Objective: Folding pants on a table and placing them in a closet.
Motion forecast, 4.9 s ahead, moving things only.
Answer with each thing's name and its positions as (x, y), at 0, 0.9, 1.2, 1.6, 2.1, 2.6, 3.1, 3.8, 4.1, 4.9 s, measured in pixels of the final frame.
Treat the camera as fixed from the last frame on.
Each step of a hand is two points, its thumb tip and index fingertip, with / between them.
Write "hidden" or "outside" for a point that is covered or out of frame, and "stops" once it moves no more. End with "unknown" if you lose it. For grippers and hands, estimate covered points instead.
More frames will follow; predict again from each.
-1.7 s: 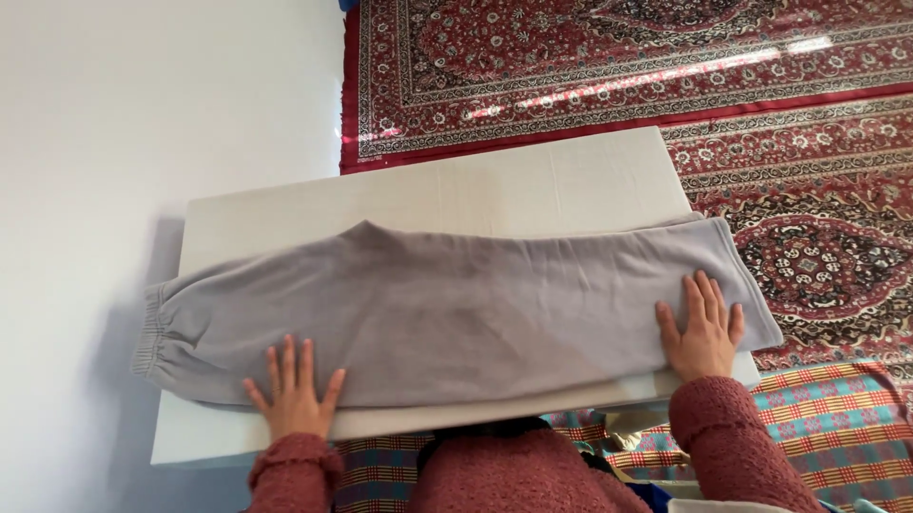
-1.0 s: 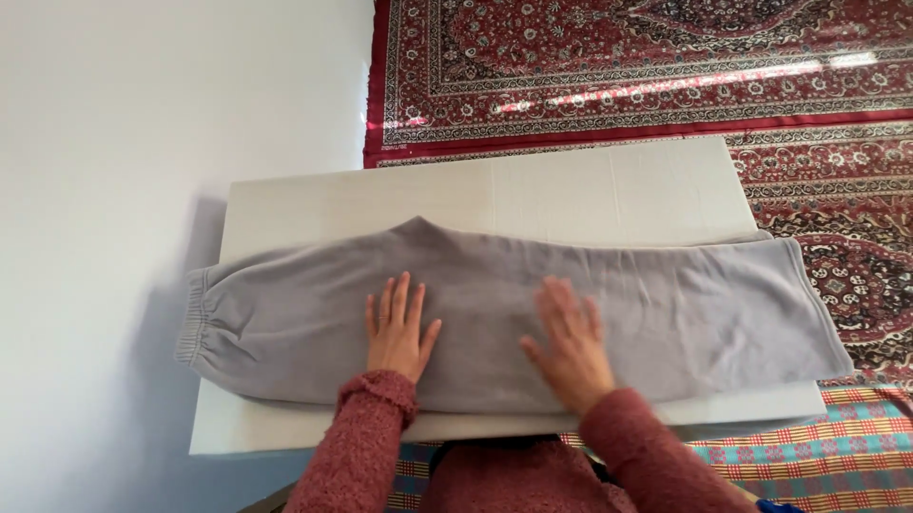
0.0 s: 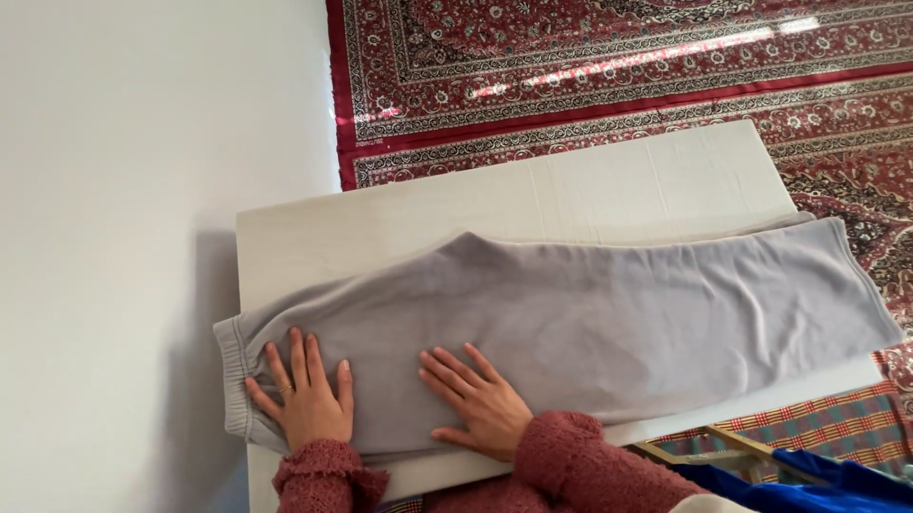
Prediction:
light grey sweatpants: (549, 339) (549, 339) (549, 339) (537, 344) (548, 344) (514, 346) (465, 348) (413, 365) (419, 357) (419, 357)
left hand: (344, 363)/(309, 335) (368, 364)/(351, 363) (496, 359)/(491, 398) (485, 352)/(489, 390) (485, 355)/(487, 391) (475, 338)/(473, 368) (430, 364)/(419, 330) (252, 387)/(226, 346) (411, 349)/(390, 311) (385, 356)/(355, 320)
right hand: (431, 433)/(422, 368) (693, 330)/(716, 283) (699, 310)/(714, 262) (810, 277)/(826, 264) (816, 285)/(849, 300) (634, 311)/(631, 271) (507, 392)/(490, 358) (507, 357)/(498, 338) (459, 345)/(456, 300) (548, 318)/(569, 283)

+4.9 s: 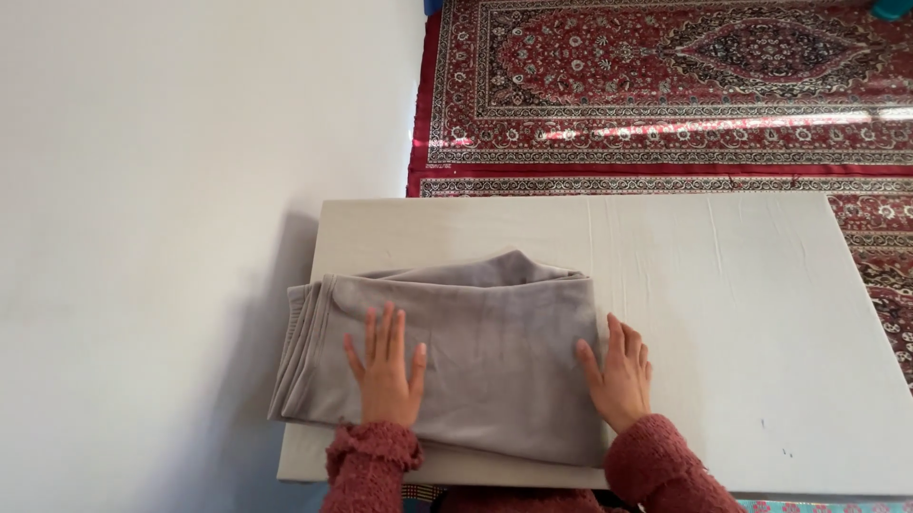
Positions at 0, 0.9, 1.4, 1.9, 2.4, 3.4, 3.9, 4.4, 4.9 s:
light grey sweatpants: (454, 359) (618, 367) (556, 351) (488, 352) (497, 344) (497, 344) (497, 344) (497, 344) (504, 349)
left hand: (423, 347)/(403, 310) (726, 368)/(704, 320) (478, 330)/(510, 305) (429, 352)/(409, 298) (486, 321)/(476, 282) (494, 363)/(477, 315) (474, 385)/(461, 335) (473, 382)/(461, 333) (476, 396)/(471, 376)
right hand: (582, 346)/(608, 318) (770, 373)/(724, 349) (578, 362)/(589, 286) (529, 332)/(525, 299) (500, 331)/(514, 284) (499, 366)/(517, 312) (524, 386)/(549, 333) (575, 337)/(602, 312) (562, 320)/(546, 316)

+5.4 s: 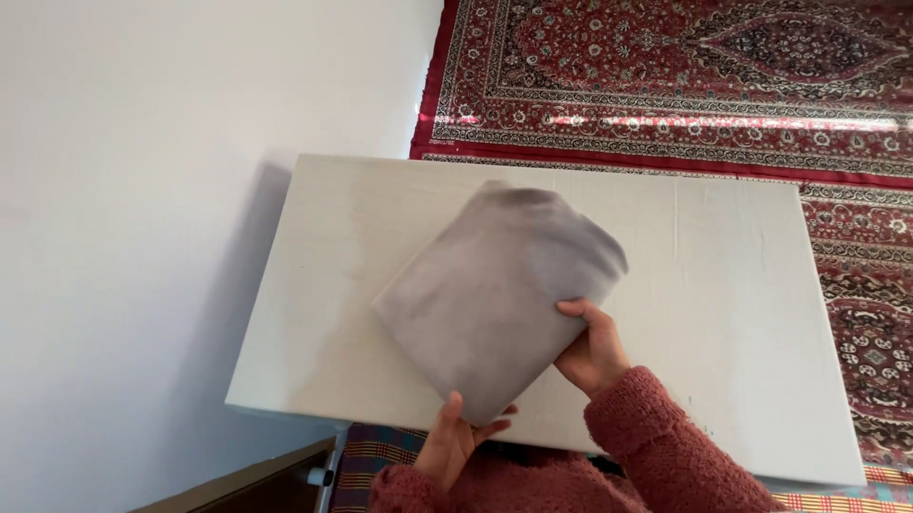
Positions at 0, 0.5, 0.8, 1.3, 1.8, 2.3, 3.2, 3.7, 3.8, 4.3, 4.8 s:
light grey sweatpants: (499, 296) (593, 234) (562, 275) (559, 276) (562, 274) (524, 287) (472, 295) stops
left hand: (453, 390)/(487, 371) (514, 277)/(474, 243) (499, 305)/(459, 288) (490, 309)/(467, 289) (490, 308)/(470, 288) (452, 304)/(439, 278) (475, 306)/(476, 265) (443, 301)/(427, 259) (443, 303)/(427, 260) (446, 286)/(430, 247) (472, 255)/(464, 225)
right hand: (559, 306)/(549, 285) (643, 295)/(629, 260) (632, 316)/(636, 296) (620, 317)/(626, 300) (606, 296)/(638, 285) (563, 312)/(615, 298) (482, 293)/(492, 254) (533, 293)/(575, 264) (540, 297)/(586, 270) (531, 280)/(577, 249) (535, 245)/(561, 229)

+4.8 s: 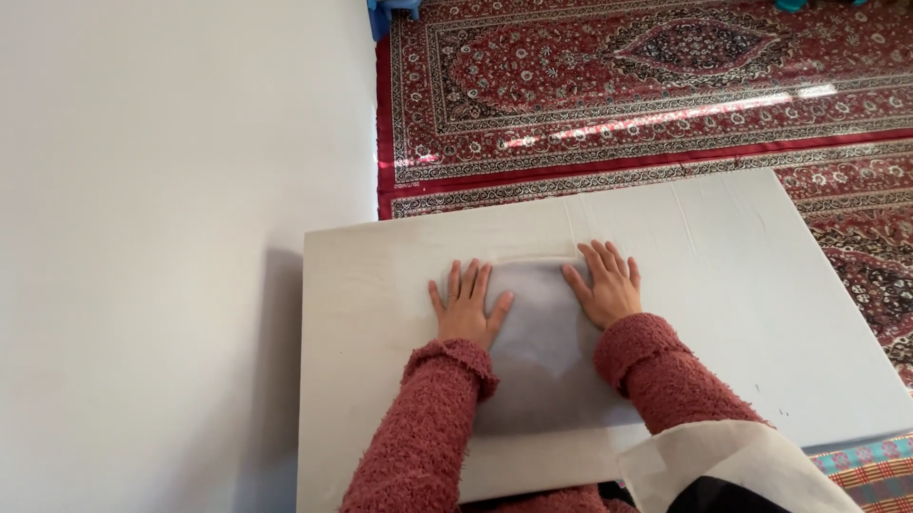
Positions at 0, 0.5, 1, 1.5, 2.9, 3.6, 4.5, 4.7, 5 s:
left hand: (510, 295)/(488, 267) (505, 298)/(485, 268) (503, 294)/(484, 266) (505, 293)/(481, 266) (566, 386)/(572, 385) (550, 387)/(549, 394) (552, 395)/(557, 393) (537, 362)/(544, 328) (499, 354)/(478, 313)
right hand: (562, 271)/(579, 249) (570, 269)/(579, 253) (567, 326)/(589, 286) (567, 324)/(591, 285) (553, 385)/(525, 346) (528, 384)/(524, 369) (528, 387)/(520, 356) (561, 349)/(576, 302) (584, 340)/(613, 305)

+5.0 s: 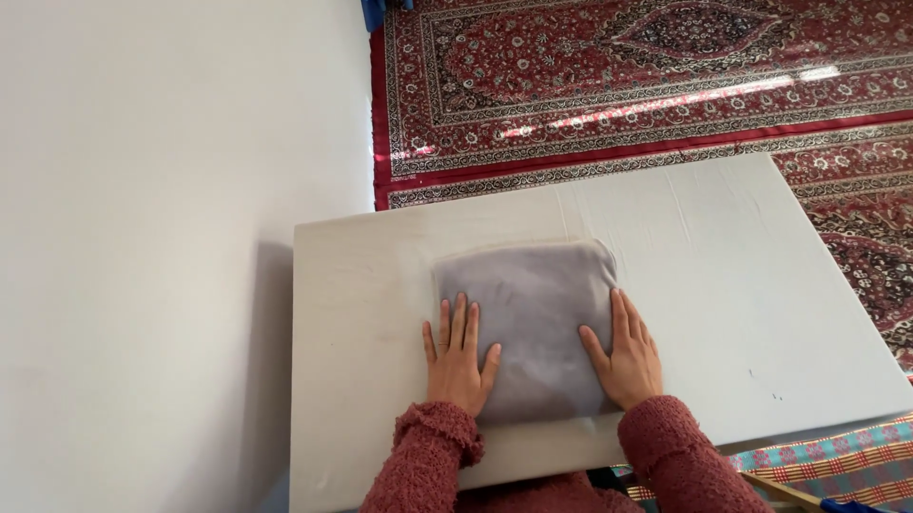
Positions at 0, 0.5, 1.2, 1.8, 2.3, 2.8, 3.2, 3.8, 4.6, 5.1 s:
light grey sweatpants: (531, 332) (531, 332) (592, 382) outside outside outside outside hidden hidden hidden
left hand: (496, 344)/(475, 304) (485, 354)/(444, 316) (548, 345)/(518, 341) (790, 486)/(743, 460) outside outside outside unknown
right hand: (582, 329)/(612, 293) (593, 332)/(624, 303) (634, 374)/(639, 371) outside outside outside outside unknown

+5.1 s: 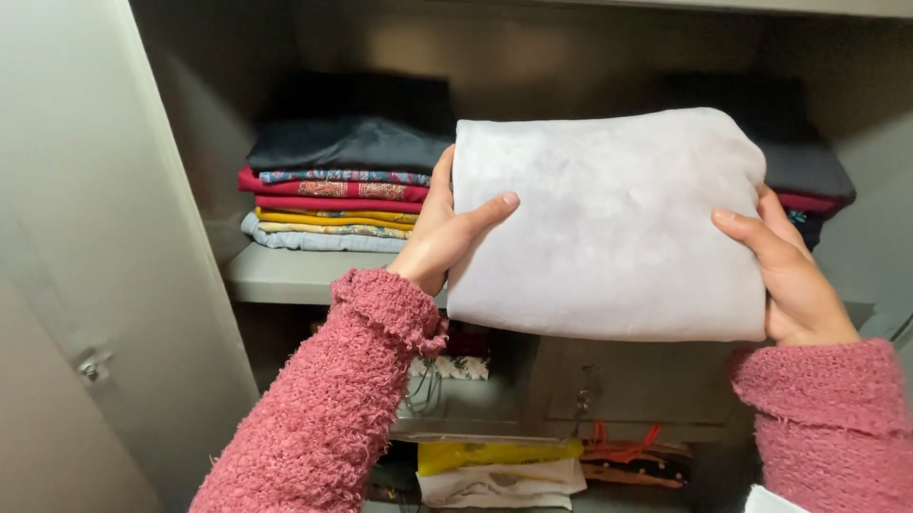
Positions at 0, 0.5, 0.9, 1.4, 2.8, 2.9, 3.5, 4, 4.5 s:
light grey sweatpants: (605, 228) (572, 136) (593, 105) (716, 100) (701, 123) (703, 124) (729, 109) (737, 103) (626, 99)
left hand: (511, 198)/(451, 149) (489, 87)/(440, 48) (508, 59)/(452, 30) (641, 62)/(588, 32) (669, 87)/(625, 86) (671, 87)/(627, 83) (661, 76)/(618, 84) (674, 129)/(671, 131) (575, 107)/(608, 98)
right hand: (721, 213)/(725, 174) (676, 110)/(669, 89) (685, 63)/(679, 70) (831, 82)/(829, 89) (749, 93)/(741, 84) (767, 68)/(761, 80) (696, 170)/(724, 97) (717, 115)/(738, 88) (600, 134)/(611, 82)

